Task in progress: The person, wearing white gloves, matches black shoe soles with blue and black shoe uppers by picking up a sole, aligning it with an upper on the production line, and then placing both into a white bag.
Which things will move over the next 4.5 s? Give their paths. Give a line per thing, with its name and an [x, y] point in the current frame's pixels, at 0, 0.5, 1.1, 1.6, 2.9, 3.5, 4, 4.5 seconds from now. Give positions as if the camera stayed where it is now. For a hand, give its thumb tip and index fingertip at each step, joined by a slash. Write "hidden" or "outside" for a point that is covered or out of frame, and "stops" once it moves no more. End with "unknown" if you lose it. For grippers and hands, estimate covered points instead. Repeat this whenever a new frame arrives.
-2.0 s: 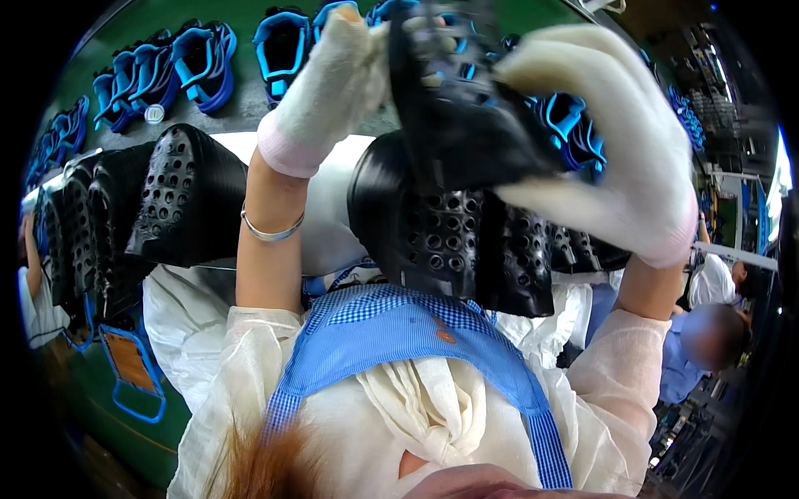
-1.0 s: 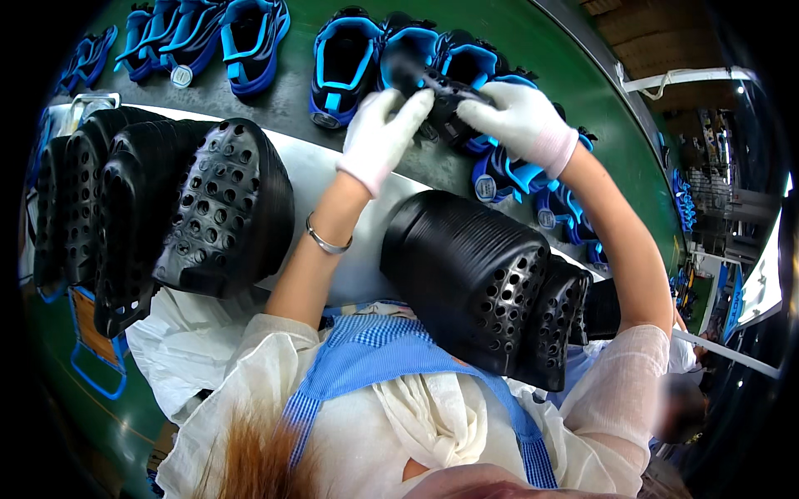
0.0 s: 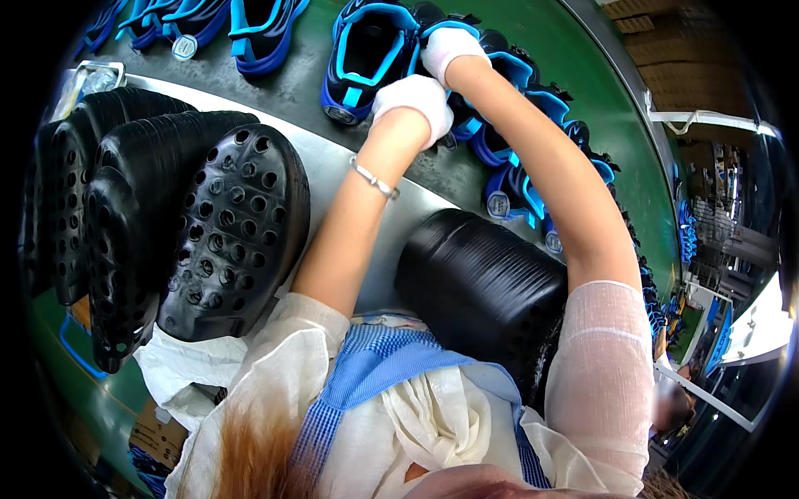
black perforated shoe insert: [531, 343] [531, 343] [531, 343] [531, 343] [567, 362] [500, 185] [490, 128] hidden
blue and black sneaker: [431, 60] [423, 62] [398, 47] [349, 38] stops
blue and black sneaker: [504, 100] [504, 100] [504, 100] [491, 124] hidden hidden [447, 87] [422, 78]
left hand: [439, 105]/[425, 106] [435, 103]/[415, 108] [468, 93]/[443, 77] [488, 137]/[469, 125] [534, 179]/[536, 154] [502, 110]/[515, 93] [450, 146]/[447, 115] [449, 137]/[431, 129]
right hand: [426, 59]/[429, 54] [432, 34]/[432, 38] [519, 200]/[531, 174] [557, 205]/[550, 184] [567, 409]/[604, 355] [522, 243]/[538, 201] [514, 139]/[534, 143] [437, 92]/[437, 89]

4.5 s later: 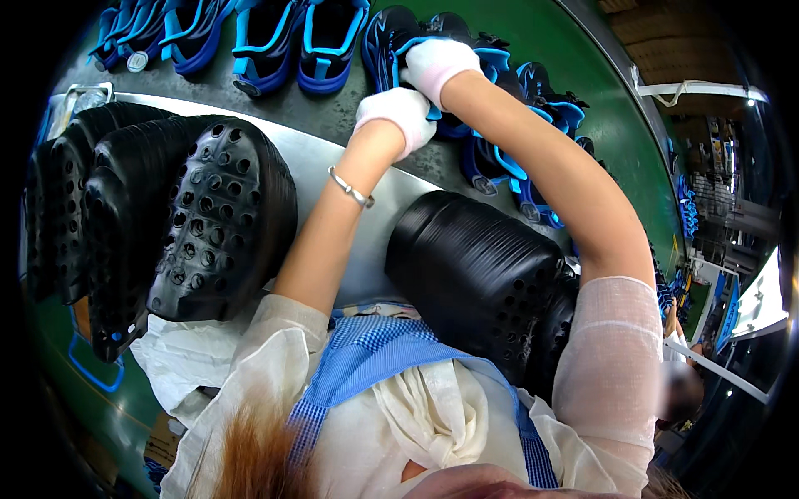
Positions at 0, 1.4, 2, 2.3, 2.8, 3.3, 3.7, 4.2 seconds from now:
black perforated shoe insert: [556, 343] [556, 343] [554, 333] [588, 358] [478, 164] [438, 86] [449, 54] hidden
blue and black sneaker: [399, 65] hidden hidden hidden [276, 29] stops
blue and black sneaker: hidden hidden hidden hidden [420, 38] [420, 38] [411, 45] [393, 63]
left hand: [432, 121]/[415, 116] [413, 101]/[406, 48] [449, 132]/[447, 95] [481, 142]/[473, 108] [473, 114]/[511, 116] [443, 75]/[451, 80] [420, 93]/[415, 79] [415, 108]/[402, 101]
right hand: [418, 79]/[418, 76] [546, 419]/[583, 355] [530, 396]/[563, 354] [561, 411]/[608, 372] [514, 242]/[537, 169] [470, 131]/[503, 126] [476, 65]/[506, 76] [410, 68]/[415, 63]

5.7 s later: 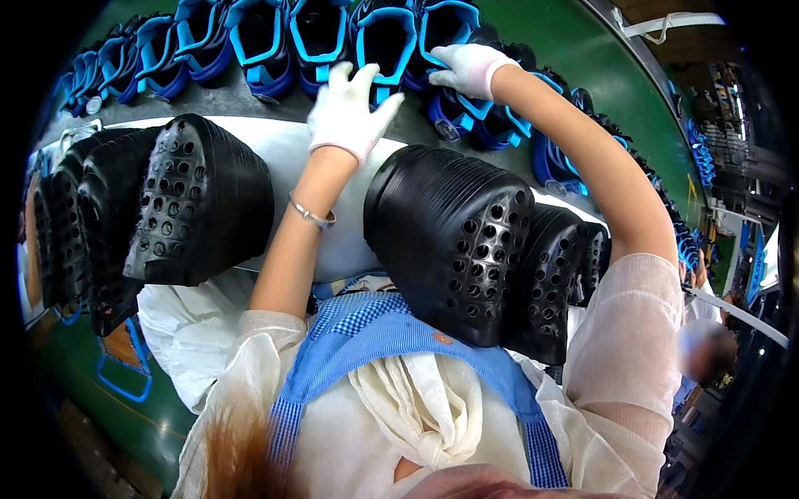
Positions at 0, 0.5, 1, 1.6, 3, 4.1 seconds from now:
black perforated shoe insert: [487, 262] [487, 262] [487, 262] [526, 284] [398, 34] hidden
blue and black sneaker: [383, 47] [424, 68] [423, 81] hidden [372, 36] [355, 43]
left hand: [394, 91]/[374, 68] [432, 93]/[424, 73] [411, 101]/[401, 67] [427, 83]/[431, 71] [405, 83]/[395, 70] [389, 81]/[376, 83]
right hand: [434, 81]/[438, 59] [503, 118]/[510, 104] [512, 355]/[523, 293] [550, 358]/[577, 311] [400, 29]/[433, 35] [365, 25]/[368, 23]

